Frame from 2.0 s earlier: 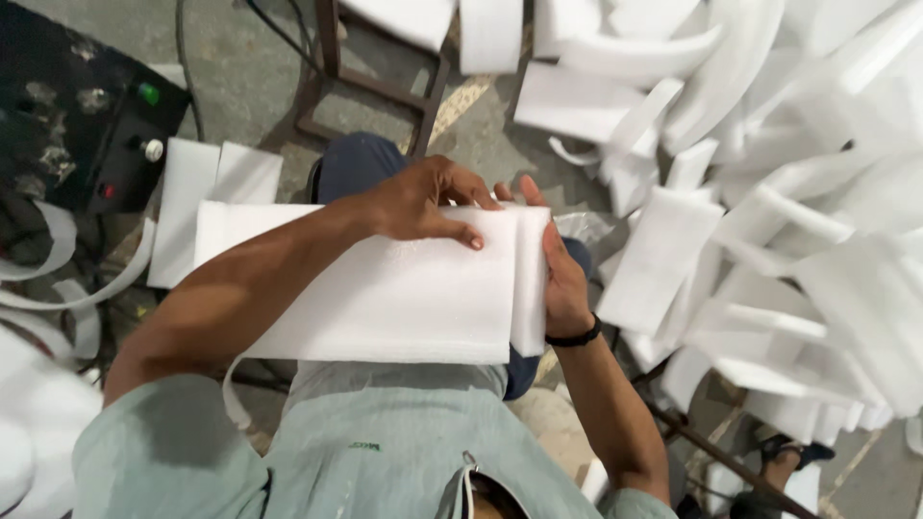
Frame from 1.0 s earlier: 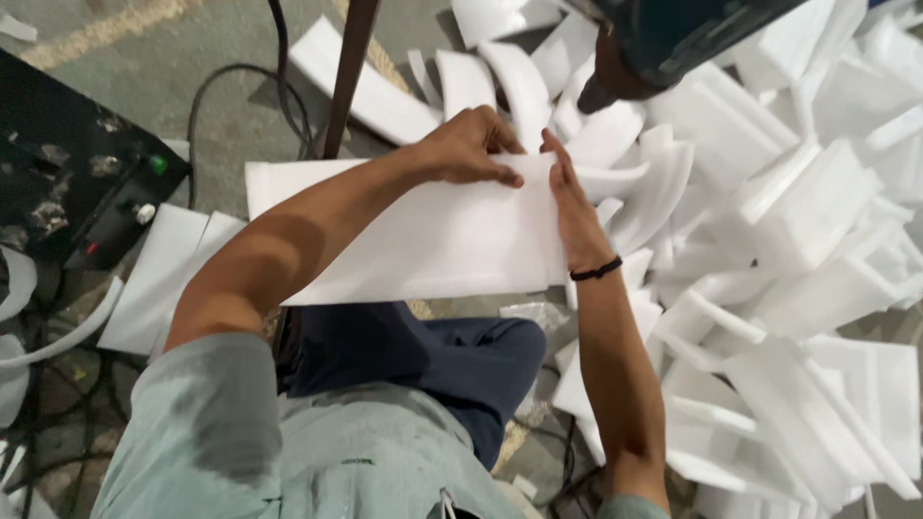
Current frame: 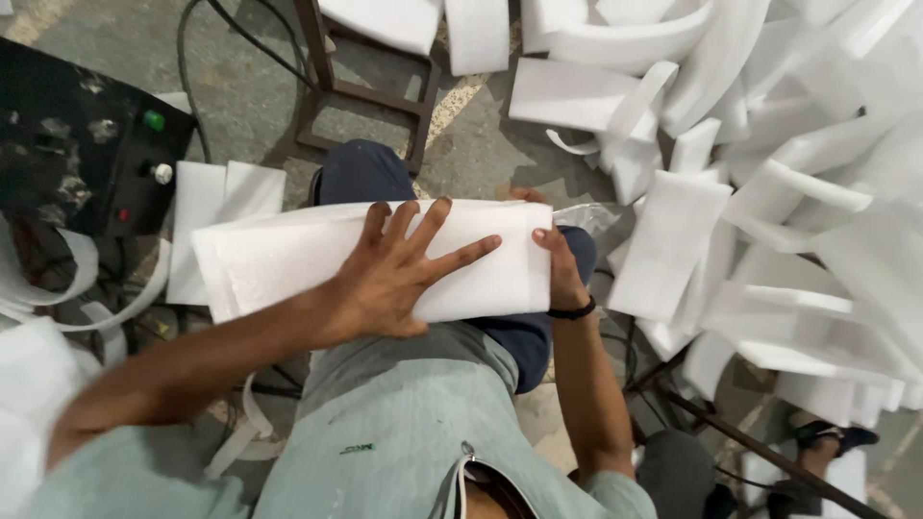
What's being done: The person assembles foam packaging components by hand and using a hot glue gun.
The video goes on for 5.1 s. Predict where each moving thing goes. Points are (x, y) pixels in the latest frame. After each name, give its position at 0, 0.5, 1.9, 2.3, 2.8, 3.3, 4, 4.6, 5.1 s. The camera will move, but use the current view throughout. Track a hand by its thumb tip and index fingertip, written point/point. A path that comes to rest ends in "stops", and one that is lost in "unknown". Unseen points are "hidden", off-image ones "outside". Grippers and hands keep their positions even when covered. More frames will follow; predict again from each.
long white foam box: (375, 262) (355, 298) (367, 306) (354, 326) (363, 303) (371, 181) (402, 67) (401, 205) (410, 199)
left hand: (420, 330)/(497, 244) (417, 344)/(477, 248) (427, 374)/(507, 307) (426, 397)/(504, 317) (437, 361)/(512, 293) (452, 244)/(528, 159) (475, 105)/outside (460, 204)/(520, 113) (456, 154)/(494, 80)
right hand: (537, 232)/(512, 191) (523, 269)/(515, 220) (542, 294)/(528, 267) (534, 284)/(508, 265) (545, 267)/(512, 245) (585, 123)/(534, 112) outside (614, 69)/(535, 46) (569, 84)/(560, 71)

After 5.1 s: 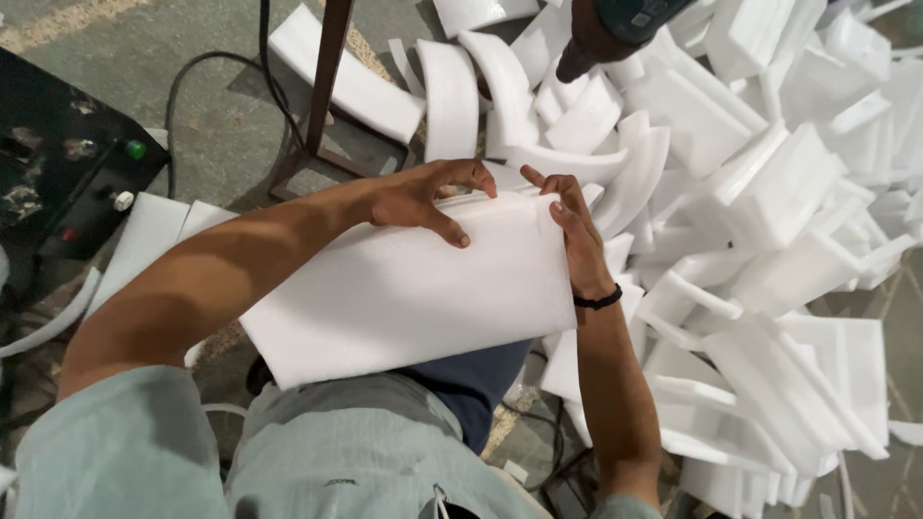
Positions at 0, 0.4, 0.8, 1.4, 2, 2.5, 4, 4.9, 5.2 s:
long white foam box: (411, 285) (431, 237) (453, 208) (363, 329) (381, 343) (394, 332) (376, 313) (450, 319) (471, 326)
left hand: (461, 251)/(495, 197) (475, 183)/(493, 155) (489, 135)/(500, 119) (449, 311)/(469, 292) (445, 281)/(443, 265) (447, 335)/(480, 293) (467, 302)/(470, 275) (381, 241)/(383, 209) (366, 358)/(361, 237)
right hand: (554, 209)/(545, 197) (571, 132)/(560, 129) (591, 72)/(567, 71) (502, 245)/(471, 221) (491, 349)/(517, 307) (509, 330)/(525, 294) (493, 366)/(533, 269) (569, 358)/(569, 292) (594, 369)/(586, 323)

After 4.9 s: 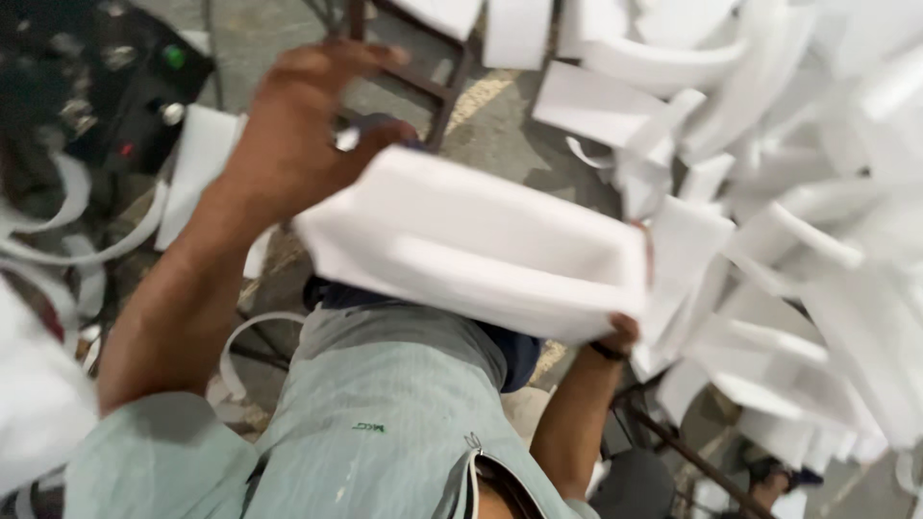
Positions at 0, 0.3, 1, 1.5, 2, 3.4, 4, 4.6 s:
long white foam box: (479, 245) (500, 256) (549, 255) (583, 223) (682, 305) hidden hidden hidden
flat rectangular white foam sheet: (681, 259) (681, 259) (681, 259) (681, 259) (681, 259) (681, 259) (681, 259) (687, 285)
left hand: (395, 154)/(395, 114) (380, 281)/(377, 147) (469, 215)/(463, 159) (465, 186)/(463, 157) (484, 261)/(497, 193) (436, 272)/(457, 241) (419, 300)/(432, 281) (411, 301)/(426, 277)
right hand: (606, 302)/(621, 225) (636, 315)/(637, 261) (664, 326)/(657, 293) (686, 354)/(680, 310) (729, 377)/(754, 329) (574, 308)/(582, 301) (584, 326)/(620, 322) (652, 314)/(617, 311)

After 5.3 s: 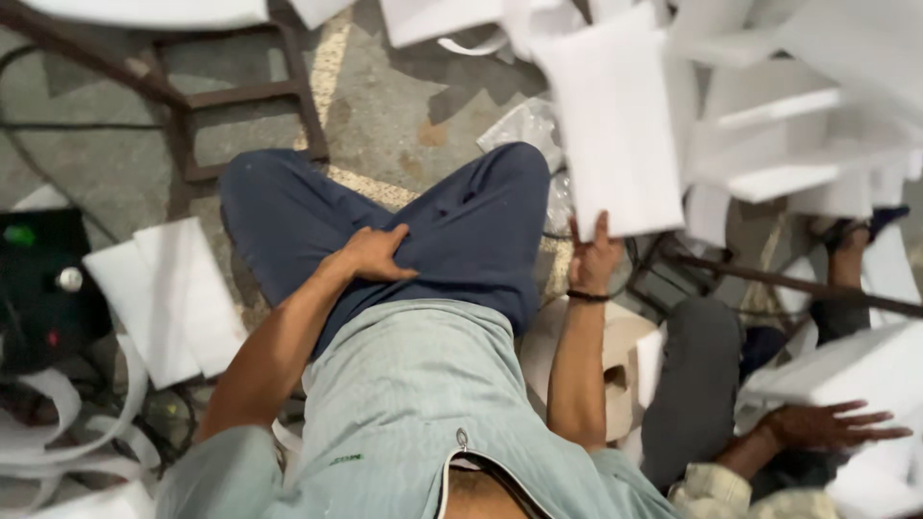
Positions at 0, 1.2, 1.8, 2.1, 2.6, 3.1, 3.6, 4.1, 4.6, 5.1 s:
flat rectangular white foam sheet: (617, 127) (558, 46) stops
small white foam square: hidden (656, 185) (636, 198) (700, 208) (680, 195) (653, 140) (653, 129) (575, 233) (499, 300) (525, 297)
open-ended U-shaped white foam assembly: (728, 29) (728, 29) (728, 29) (728, 29) (728, 29) (728, 29) (745, 11) (727, 65) (499, 126) (439, 145)
angled white foam assembly: (793, 137) (793, 137) (793, 137) (842, 184) (787, 208) stops
left hand: (411, 277)/(402, 238) (408, 271)/(395, 239) (407, 266)/(391, 227) (406, 265)/(390, 222) (409, 266)/(392, 224) (411, 264)/(395, 231) (414, 265)/(398, 231) (443, 206)/(425, 160) (434, 180)/(376, 111) (378, 193)/(337, 125)
right hand: (604, 215)/(613, 204) (678, 197)/(643, 213) (626, 226)/(634, 218) (738, 201)/(754, 213) (732, 199)/(746, 184) (680, 81)/(754, 39) (691, 72)/(734, 64) (626, 205)/(696, 211) (485, 300)/(539, 231) (534, 308)/(546, 259)

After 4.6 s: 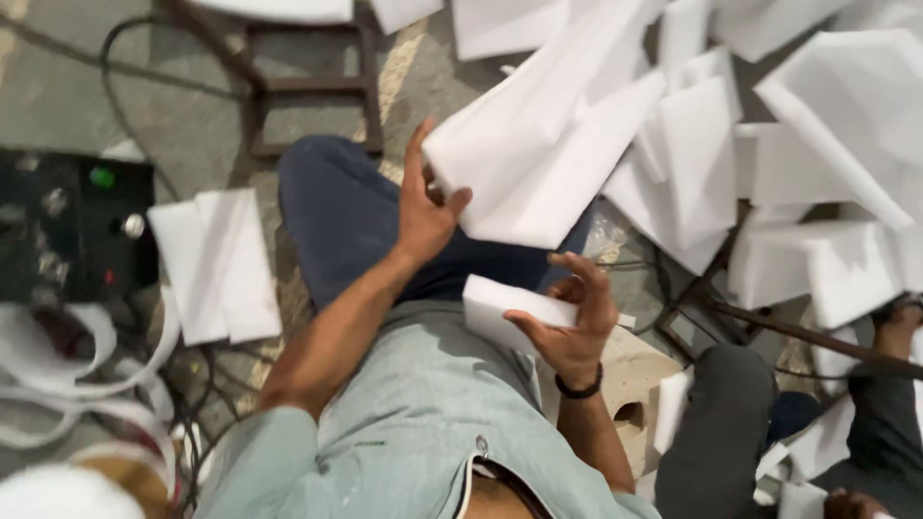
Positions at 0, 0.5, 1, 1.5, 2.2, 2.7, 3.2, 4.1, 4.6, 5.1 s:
small white foam square: (516, 314) (545, 317) (543, 318) (548, 320) (537, 299) (555, 307) (564, 302) (600, 298) (604, 294) (616, 292)
open-ended U-shaped white foam assembly: (541, 144) (478, 155) (482, 171) (459, 169) (440, 130) (526, 139) (497, 150) (441, 161) (428, 147) (423, 140)
left hand: (471, 190)/(426, 117) (416, 195)/(387, 125) (420, 204)/(407, 146) (404, 194)/(388, 133) (414, 146)/(380, 99) (499, 105)/(483, 99) (571, 133)/(542, 75) (573, 188)/(567, 100) (569, 159)/(565, 117) (568, 165)/(556, 125)
right hand: (502, 313)/(566, 253) (550, 329)/(569, 283) (550, 335)/(565, 290) (549, 335)/(561, 290) (542, 298)/(562, 269) (568, 298)/(580, 283) (580, 287)/(597, 266) (629, 282)/(642, 263) (635, 278)/(646, 261) (647, 280)/(660, 266)

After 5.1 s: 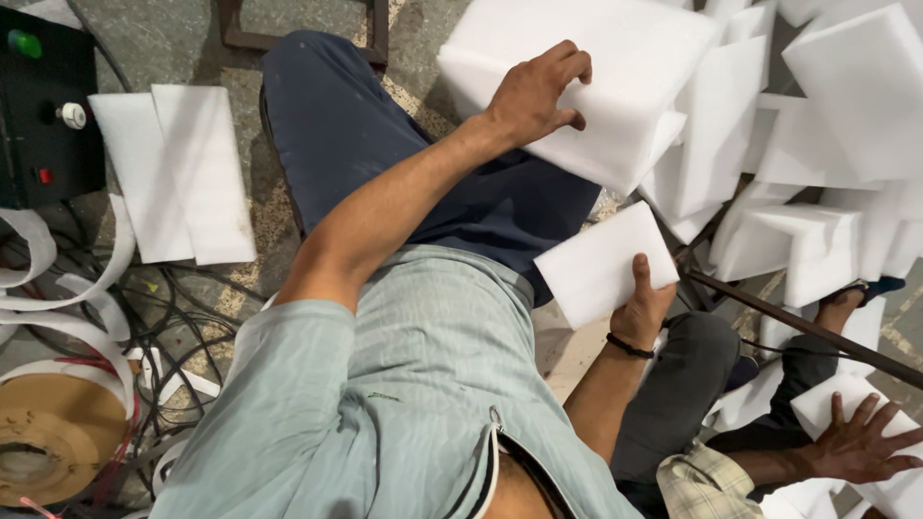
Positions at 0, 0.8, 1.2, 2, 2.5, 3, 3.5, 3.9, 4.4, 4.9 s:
small white foam square: (606, 265) (727, 197) (668, 141) (680, 199) (584, 260) stops
open-ended U-shaped white foam assembly: (577, 87) (581, 89) (564, 85) (564, 84) (565, 83) (617, 99) (568, 230) (538, 169) stops
left hand: (584, 127)/(581, 80) (598, 170)/(563, 114) (576, 177)/(558, 117) (563, 170)/(565, 119) (560, 155)/(548, 109) (570, 103)/(541, 35) (683, 239)/(745, 93) (677, 110)/(654, 103) (637, 36)/(643, 63) (661, 82)/(650, 84)
right hand: (641, 257)/(650, 244) (736, 192)/(740, 175) (699, 137)/(705, 113) (691, 183)/(708, 156) (578, 214)/(664, 166) (621, 158)/(685, 133) (736, 216)/(729, 137) (801, 115)/(712, 70) (786, 100)/(695, 90) (759, 102)/(684, 123)

